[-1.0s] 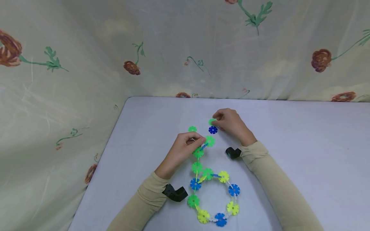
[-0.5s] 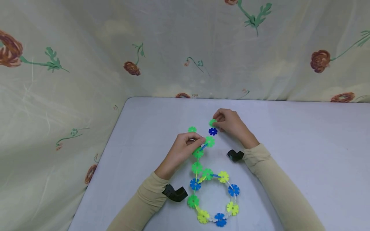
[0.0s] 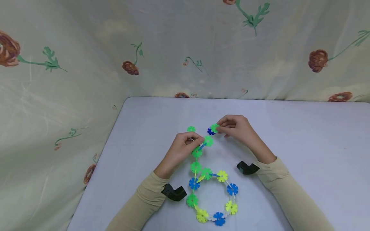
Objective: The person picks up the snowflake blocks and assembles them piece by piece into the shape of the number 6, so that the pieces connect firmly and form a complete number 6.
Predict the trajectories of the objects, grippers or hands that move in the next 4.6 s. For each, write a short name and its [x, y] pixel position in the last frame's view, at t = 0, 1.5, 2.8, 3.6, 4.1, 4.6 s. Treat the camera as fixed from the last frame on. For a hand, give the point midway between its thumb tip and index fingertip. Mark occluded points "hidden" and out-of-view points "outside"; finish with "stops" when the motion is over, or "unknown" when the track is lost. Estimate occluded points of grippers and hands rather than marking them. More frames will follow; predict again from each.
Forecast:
green snowflake block: [214, 128] [217, 140] stops
right hand: [218, 127] [222, 141] [218, 142] [219, 133] [213, 129] [215, 130]

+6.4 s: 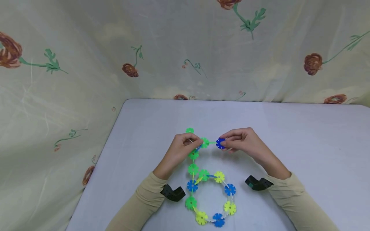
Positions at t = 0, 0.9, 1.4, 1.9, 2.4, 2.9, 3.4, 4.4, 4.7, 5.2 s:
multicolored snowflake block assembly: [204, 175] [204, 177] [204, 177] [206, 183] [208, 186] [208, 186] [208, 185] [205, 176] stops
green snowflake block: [212, 142] [212, 144] [212, 146] [217, 152] [219, 155] [218, 155] [217, 154] [210, 143] stops
dark blue snowflake block: [221, 143] [219, 145] [218, 147] [223, 153] [225, 156] [225, 157] [224, 155] [217, 142] stops
green snowflake block: [190, 131] [190, 131] [190, 131] [190, 131] [190, 131] [190, 131] [195, 132] [230, 139] [228, 142] [227, 143]
left hand: [206, 141] [207, 142] [207, 143] [210, 148] [212, 150] [212, 150] [211, 149] [205, 141] stops
right hand: [223, 140] [221, 141] [220, 143] [223, 136] [207, 131] [193, 132] [200, 130] [232, 139] [230, 142] [229, 142]

